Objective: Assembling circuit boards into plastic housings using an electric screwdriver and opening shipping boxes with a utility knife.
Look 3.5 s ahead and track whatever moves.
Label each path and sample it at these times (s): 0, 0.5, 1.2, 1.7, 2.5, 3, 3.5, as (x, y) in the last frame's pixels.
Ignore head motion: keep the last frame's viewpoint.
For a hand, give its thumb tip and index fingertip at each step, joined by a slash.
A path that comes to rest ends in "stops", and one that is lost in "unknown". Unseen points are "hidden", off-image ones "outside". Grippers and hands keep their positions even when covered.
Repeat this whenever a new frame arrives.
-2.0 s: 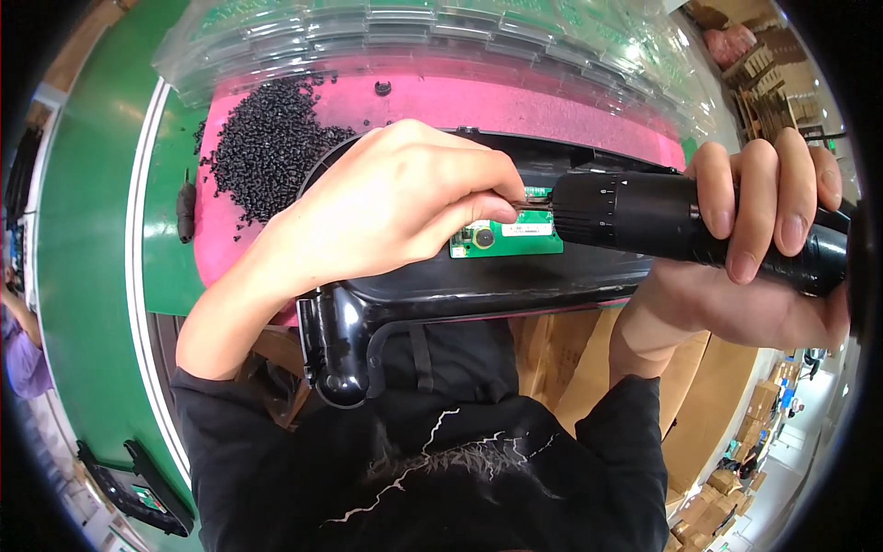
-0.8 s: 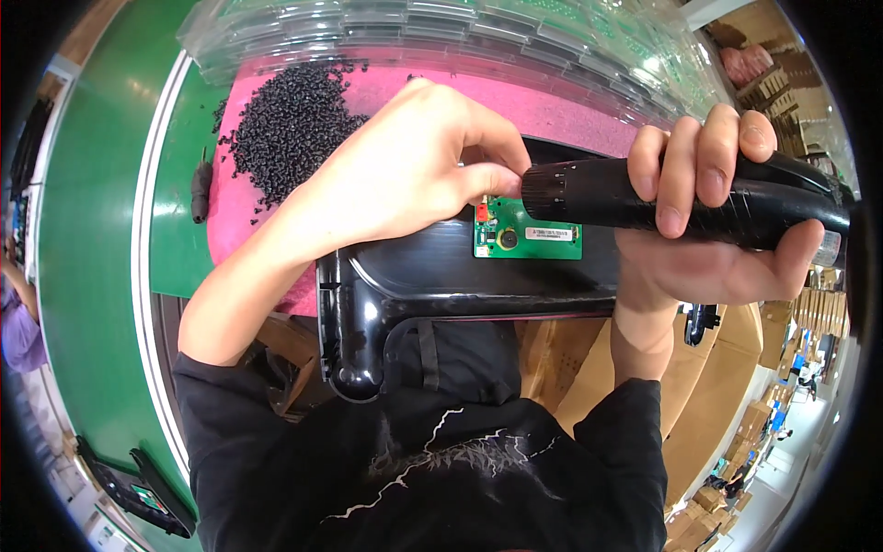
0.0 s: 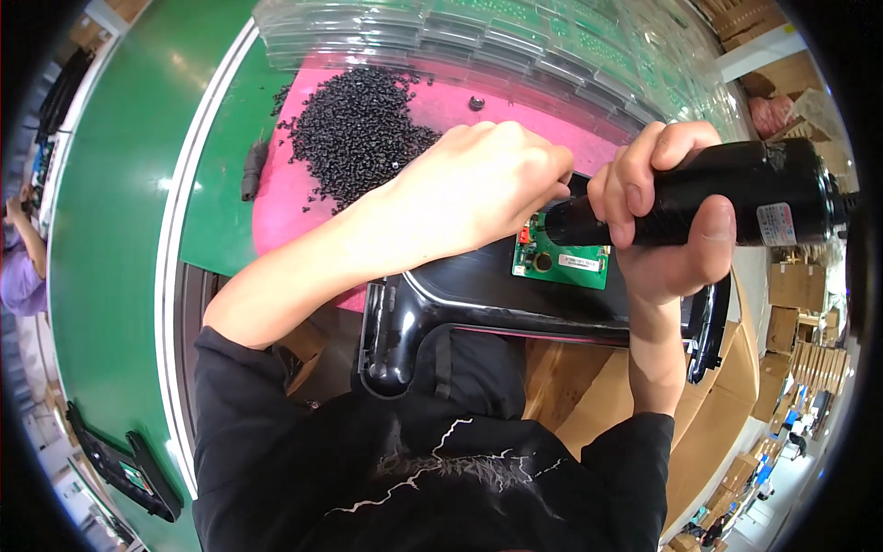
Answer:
black electric screwdriver: (690, 197) (721, 276) (739, 292) (730, 284) (718, 311) (696, 281) (677, 281)
left hand: (550, 191)/(544, 176) (559, 231)/(566, 213) (398, 125)/(410, 107) (420, 93)/(409, 84) (559, 245)/(568, 223) (549, 216)/(555, 195) (563, 208)/(561, 187)
right hand: (735, 211)/(659, 152) (825, 366)/(805, 250) (794, 312)/(753, 241) (783, 322)/(741, 243) (796, 439)/(813, 331) (770, 350)/(716, 245) (714, 397)/(660, 248)

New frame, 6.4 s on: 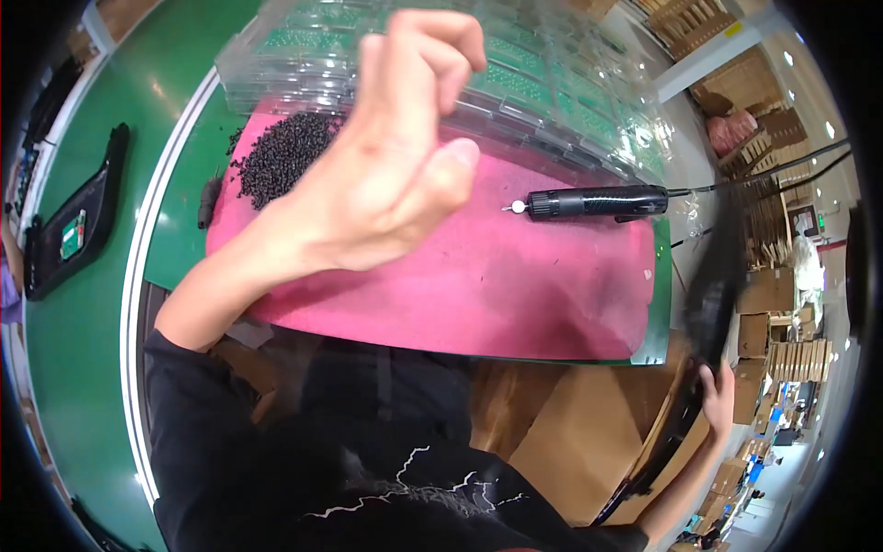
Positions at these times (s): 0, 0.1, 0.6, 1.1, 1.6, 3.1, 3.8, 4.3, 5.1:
black electric screwdriver: (596, 203) (596, 203) (596, 203) (596, 203) (596, 203) (596, 203) (596, 203) (596, 203) (545, 152)
black plastic housing: (697, 345) (538, 332) (496, 297) (482, 305) (425, 255) stops
green circuit board: hidden hidden hidden (603, 48) (575, 38) (456, 269) (433, 258) (451, 241) (451, 241)
left hand: (449, 159)/(445, 89) (491, 198)/(488, 146) (442, 208)/(429, 191) (434, 226)/(435, 200) (434, 177)/(441, 135) (400, 282)/(434, 232) (380, 270)/(410, 216) (404, 247)/(419, 203) (343, 146)/(349, 136)
right hand: (699, 372)/(702, 363) (660, 334)/(655, 320) (629, 78)/(631, 62) (619, 73)/(611, 51) (601, 43)/(599, 31) (501, 307)/(518, 253) (476, 291)/(489, 238) (508, 293)/(525, 229) (590, 122)/(569, 112)

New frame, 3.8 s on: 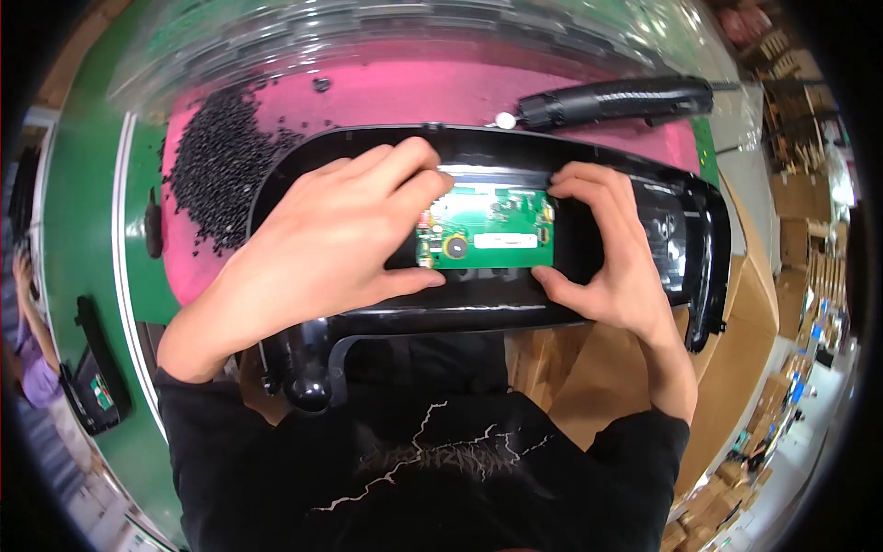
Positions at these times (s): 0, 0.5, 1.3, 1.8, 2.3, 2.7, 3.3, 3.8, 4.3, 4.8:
black electric screwdriver: (614, 102) (614, 102) (641, 68) (660, 145) (699, 183) (690, 173) (691, 156) (673, 137) (656, 150) (634, 154)
green circuit board: (486, 228) (502, 194) stops
left hand: (416, 267)/(443, 182) (445, 230)/(453, 161) (320, 101)/(325, 86) (433, 126)/(449, 113) (446, 139)/(446, 119) (455, 156)/(464, 132) (458, 192)/(467, 178) (446, 191)/(455, 179) (444, 186)/(452, 174) (444, 165)/(453, 149)
right hand: (553, 267)/(564, 192) (593, 263)/(608, 171) (693, 19)/(651, 2) (832, 188)/(797, 120) unknown

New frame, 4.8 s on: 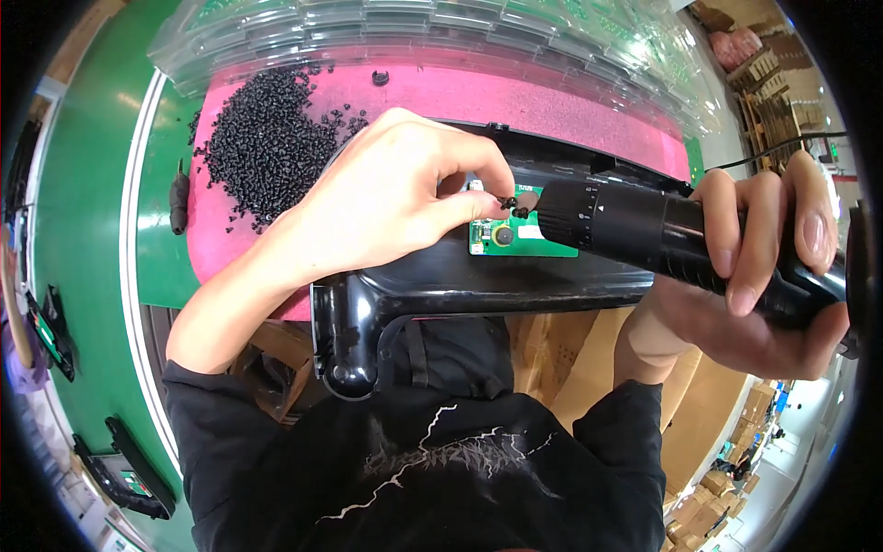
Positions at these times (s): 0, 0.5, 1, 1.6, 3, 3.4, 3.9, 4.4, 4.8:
black electric screwdriver: (690, 241) (678, 201) (676, 180) (673, 173) (680, 275) (698, 287) (715, 301) (715, 255) (710, 256)
left hand: (486, 209)/(496, 190) (478, 178)/(484, 167) (476, 160)/(468, 149) (472, 198)/(463, 181) (485, 200)/(481, 176) (497, 223)/(505, 203) (496, 182)/(526, 82) unknown
right hand: (824, 351)/(813, 267) (840, 289)/(799, 206) (767, 149)/(688, 89) (730, 184)/(644, 118) (680, 403)/(640, 249) (796, 430)/(793, 339) (810, 392)/(797, 320) (769, 278)/(727, 233) (666, 269)/(654, 219)

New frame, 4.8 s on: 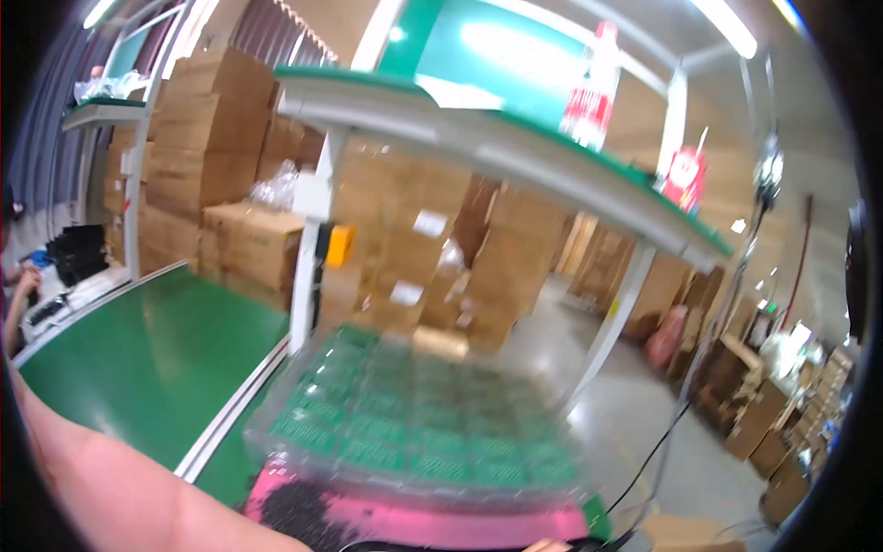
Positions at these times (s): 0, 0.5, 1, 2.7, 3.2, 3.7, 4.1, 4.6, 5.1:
black electric screwdriver: outside outside outside (566, 510) stops
black plastic housing: outside outside outside (147, 416) (94, 425) (103, 454) stops
green circuit board: outside outside outside (146, 435) (95, 435) (100, 460) stops
left hand: (244, 336)/(100, 275) (290, 471)/(272, 464) outside (110, 505)/(132, 493) (121, 445)/(143, 442) outside/(335, 536) outside/(453, 545) outside (433, 540)/(434, 515)

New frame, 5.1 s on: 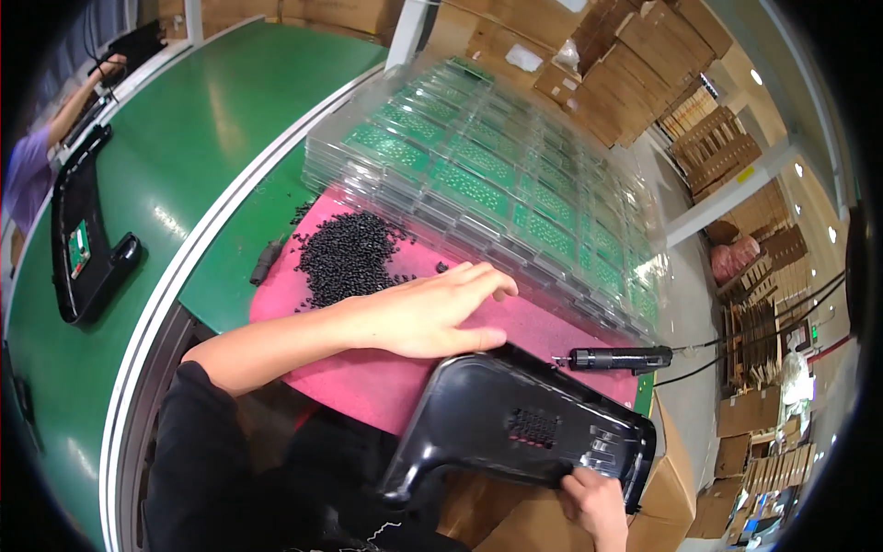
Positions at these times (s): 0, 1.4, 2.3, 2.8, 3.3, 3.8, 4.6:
black electric screwdriver: (618, 359) (618, 359) (618, 359) (618, 359) (618, 359) (618, 359) (625, 326)
black plastic housing: (524, 425) (459, 364) stops
green circuit board: hidden (511, 182) (486, 342) (447, 345) (432, 343) (438, 350) (441, 346)
left hand: (494, 335)/(502, 298) (442, 244)/(473, 181) (429, 357)/(478, 291) (390, 355)/(437, 308) (372, 353)/(421, 302) (381, 356)/(421, 306) (355, 235)/(364, 224)
right hand: (568, 494)/(576, 493) (545, 172)/(539, 154) (507, 391)/(547, 329) (471, 390)/(496, 339) (457, 391)/(484, 333) (463, 395)/(494, 332) (662, 306)/(681, 307)

